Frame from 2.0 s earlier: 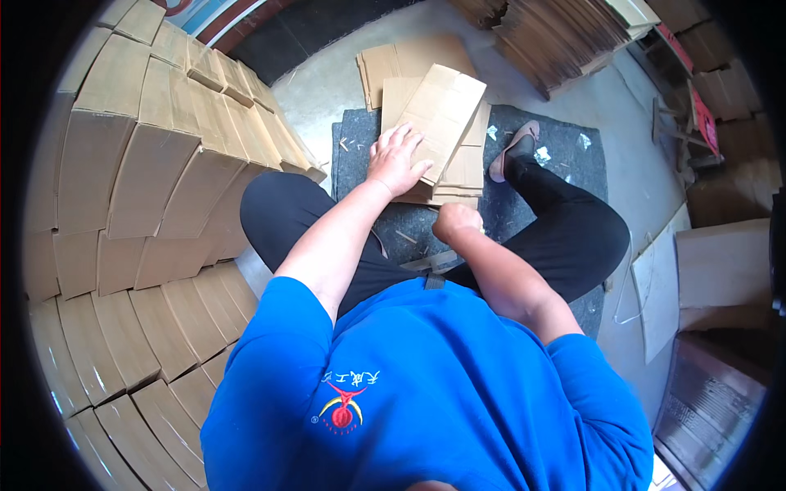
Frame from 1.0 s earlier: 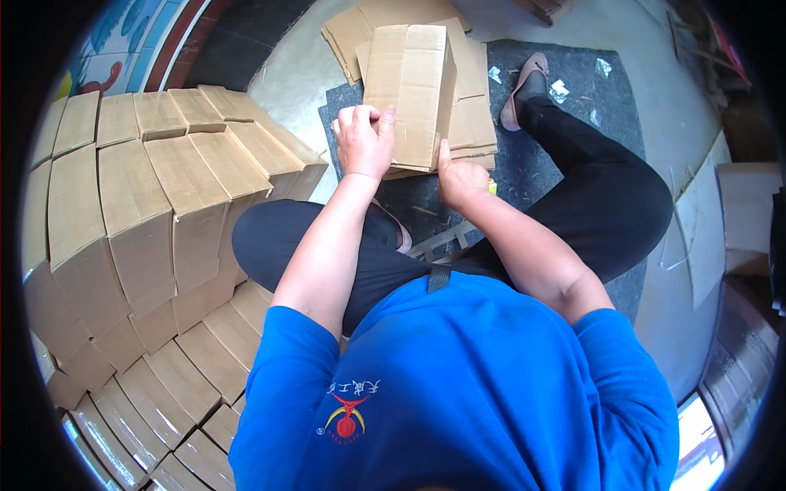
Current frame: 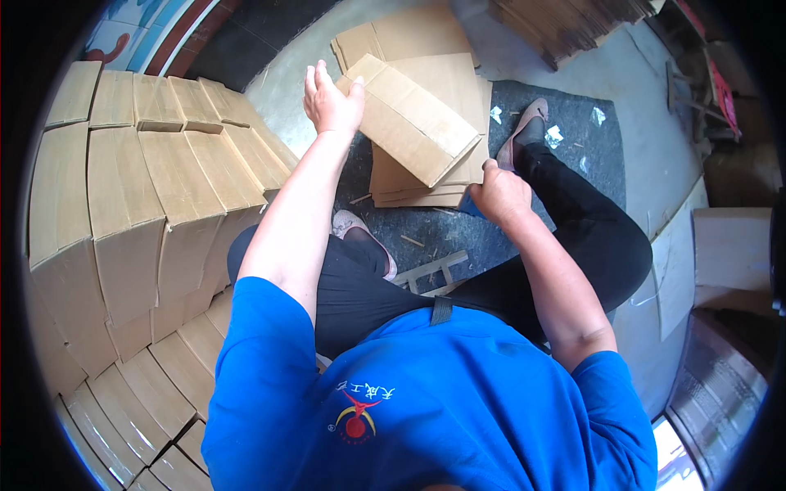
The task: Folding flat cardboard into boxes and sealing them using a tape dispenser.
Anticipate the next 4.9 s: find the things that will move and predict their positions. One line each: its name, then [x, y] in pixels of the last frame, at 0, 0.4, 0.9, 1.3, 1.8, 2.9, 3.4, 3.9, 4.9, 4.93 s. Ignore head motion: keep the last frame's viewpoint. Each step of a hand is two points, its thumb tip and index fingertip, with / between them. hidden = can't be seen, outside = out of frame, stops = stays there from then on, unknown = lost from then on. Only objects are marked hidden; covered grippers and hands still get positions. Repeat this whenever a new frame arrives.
brown cardboard box: [411, 120] [419, 126] [423, 163] [431, 151] [342, 183] [342, 183] [384, 178] [388, 177] [420, 162] [423, 162]
blue and orange tape dispenser: [473, 205] [483, 173] [527, 121] [526, 132] [486, 171] [419, 151] [413, 158] [417, 160] [530, 142] [530, 143]
left hand: [359, 80]/[317, 61] [364, 88]/[355, 82] [337, 157]/[349, 166] [338, 145]/[346, 151] [369, 134]/[432, 150] [343, 156]/[343, 166] [363, 172]/[347, 189] [369, 155]/[365, 154] [467, 161]/[439, 122] [482, 167]/[449, 121]
right hand: [480, 184]/[491, 178] [488, 154]/[497, 146] [508, 139]/[500, 120] [529, 124]/[541, 123] [526, 155]/[518, 140] [417, 130]/[437, 122] [415, 142]/[433, 131] [411, 153]/[433, 134] [535, 135]/[546, 127] [535, 135]/[545, 128]

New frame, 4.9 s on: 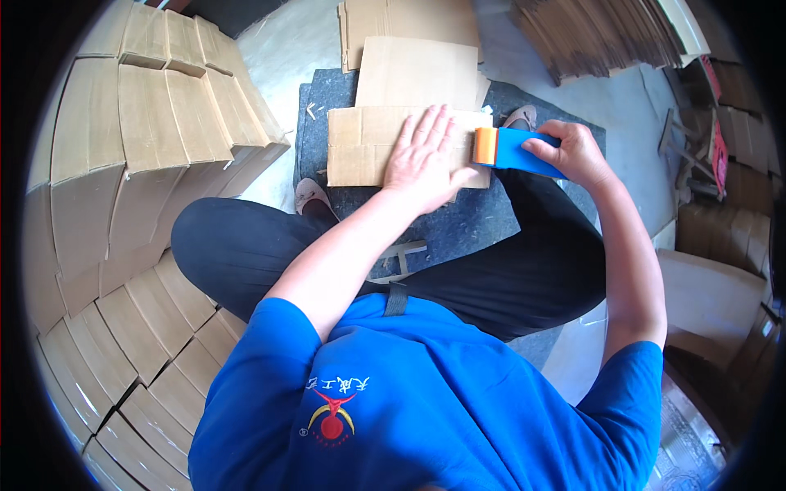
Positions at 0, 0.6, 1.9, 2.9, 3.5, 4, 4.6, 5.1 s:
brown cardboard box: [409, 147] [432, 141] [428, 138] [406, 141] [405, 152] [403, 135] hidden hidden
blue and orange tape dispenser: [518, 151] [554, 161] [514, 166] [477, 203] [479, 205] [480, 185] hidden hidden
left hand: [463, 163]/[441, 110] [491, 174]/[480, 112] [476, 180]/[484, 122] [338, 126]/[330, 129] [454, 128]/[423, 80] [350, 123]/[341, 119] unknown
right hand: [526, 144]/[537, 139] [565, 158]/[571, 154] [478, 166]/[482, 137] [461, 156]/[470, 157] [461, 168]/[471, 158] [475, 136]/[490, 150] unknown

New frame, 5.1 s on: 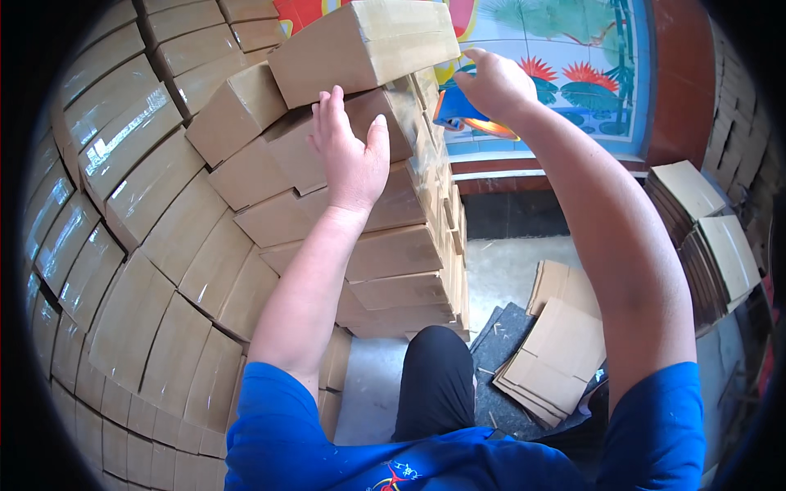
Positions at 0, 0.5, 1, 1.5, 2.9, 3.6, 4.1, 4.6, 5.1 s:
blue and orange tape dispenser: [469, 113] [471, 123] [481, 136] [595, 307] [600, 380] [591, 395] [571, 412] [561, 414] [560, 413]
brown cardboard box: [556, 356] [556, 356] [556, 356] [556, 356] [583, 346] [585, 363] [560, 351] stops
left hand: [380, 121]/[335, 87] [393, 133]/[356, 88] [424, 139]/[388, 91] [428, 169]/[405, 135] [554, 376]/[551, 358] [577, 365]/[572, 368] [549, 320]/[543, 323] [538, 395]/[539, 381] [552, 375]/[549, 367]
right hand: [461, 75]/[471, 62] [465, 81]/[468, 58] [467, 104]/[461, 81] [607, 279]/[615, 264] [605, 364]/[610, 373] [593, 367]/[599, 369] [564, 388]/[571, 392] [556, 387]/[563, 394] [557, 385]/[561, 394]

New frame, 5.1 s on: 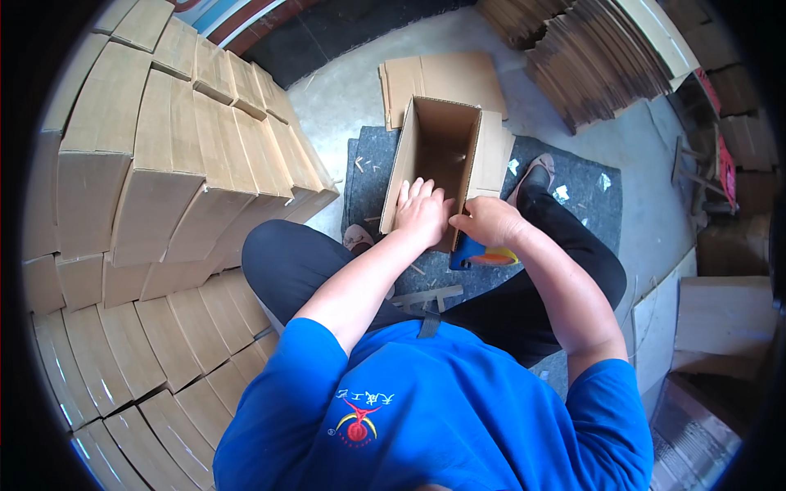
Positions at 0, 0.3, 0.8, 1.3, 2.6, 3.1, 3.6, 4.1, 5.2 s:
blue and orange tape dispenser: [479, 252] [476, 252] [475, 249] [517, 221] hidden [633, 174] [533, 141] [515, 143] [506, 146]
brown cardboard box: [432, 169] [435, 175] [436, 177] [435, 170] [437, 179] [441, 175] [442, 156] [442, 172] [442, 172]
left hand: [448, 201]/[439, 190] [453, 132]/[463, 99] [448, 158]/[448, 143] [447, 179]/[412, 155] [450, 197]/[440, 163] [418, 182]/[432, 163] [430, 194]/[425, 183] [442, 86]/[481, 118] [412, 143]/[416, 147]
right hand: [456, 219]/[470, 225] [456, 221]/[469, 223] [456, 219]/[472, 208] [445, 216]/[460, 179] [466, 253]/[468, 196] [640, 188]/[677, 143] [559, 143]/[563, 134] [546, 146]/[549, 132] [521, 135]/[527, 134]

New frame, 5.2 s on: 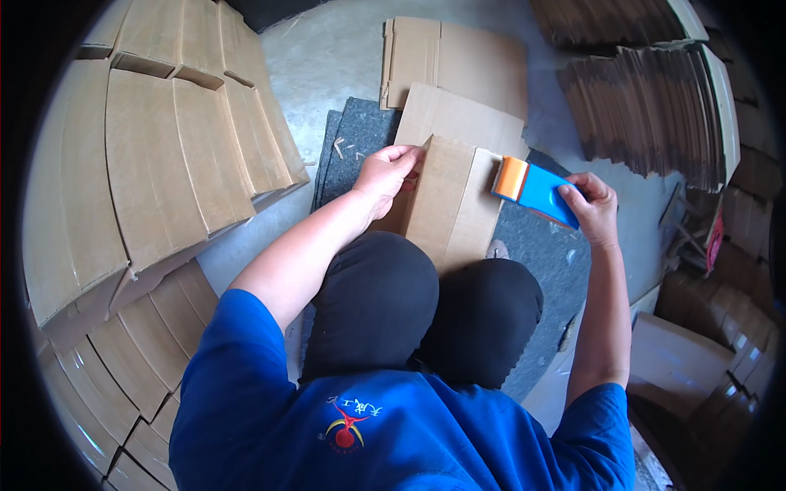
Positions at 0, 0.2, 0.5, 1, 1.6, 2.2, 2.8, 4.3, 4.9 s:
blue and orange tape dispenser: [537, 191] [534, 193] [533, 192] [562, 206] [531, 203] [611, 255] [513, 308] [508, 294] [506, 288]
brown cardboard box: [448, 203] [449, 202] [457, 206] [451, 205] [439, 206] [457, 276] [457, 276] [442, 215] [439, 205]
left hand: [420, 150]/[423, 153] [416, 157]/[406, 155] [480, 150]/[470, 140] [481, 151]/[465, 150] [419, 123]/[418, 133] [565, 157]/[571, 194] [456, 254]/[464, 253] [452, 300]/[449, 247] [449, 300]/[447, 248]
right hand: [561, 188]/[564, 185] [559, 189]/[563, 187] [556, 188]/[559, 191] [572, 201]/[583, 208] [494, 194]/[496, 184] [648, 276]/[648, 261] [543, 316]/[551, 297] [523, 296]/[532, 280] [461, 280]/[469, 273]

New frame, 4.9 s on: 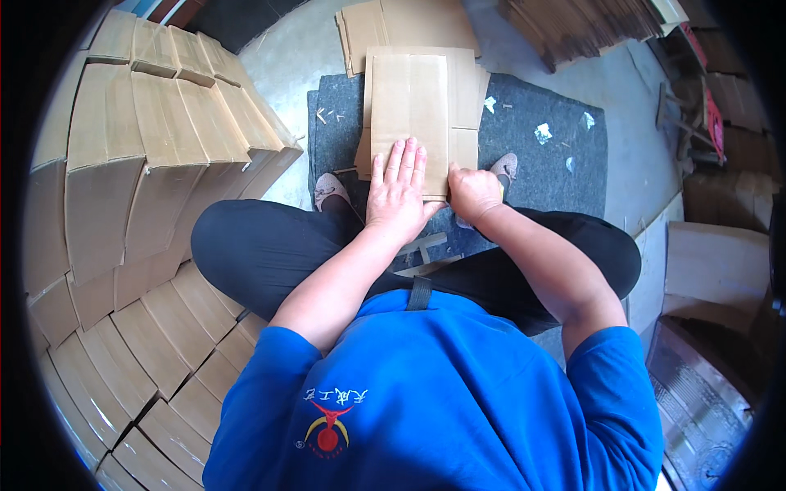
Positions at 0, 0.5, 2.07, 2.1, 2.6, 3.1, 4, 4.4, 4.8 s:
blue and orange tape dispenser: [500, 185] [399, 243] [533, 79] [518, 77] [475, 109] [466, 101] [448, 104] [493, 111] [546, 125]
brown cardboard box: [409, 123] [409, 127] [447, 122] [447, 122] [447, 122] [447, 122] [445, 124] stops
left hand: [441, 202]/[420, 146] [426, 70]/[417, 42] [360, 70]/[379, 83] [375, 67]/[406, 86] [391, 84]/[424, 93] [353, 95]/[354, 103] [375, 96]/[372, 101] [380, 99]/[371, 102] [375, 98]/[362, 100]
right hand: [452, 188]/[458, 179] [397, 235]/[407, 222] [560, 80]/[561, 72] [552, 73]/[548, 65] [507, 98]/[500, 89] [474, 88]/[488, 82] [454, 97]/[470, 88] [498, 103]/[508, 94] [552, 120]/[558, 115]

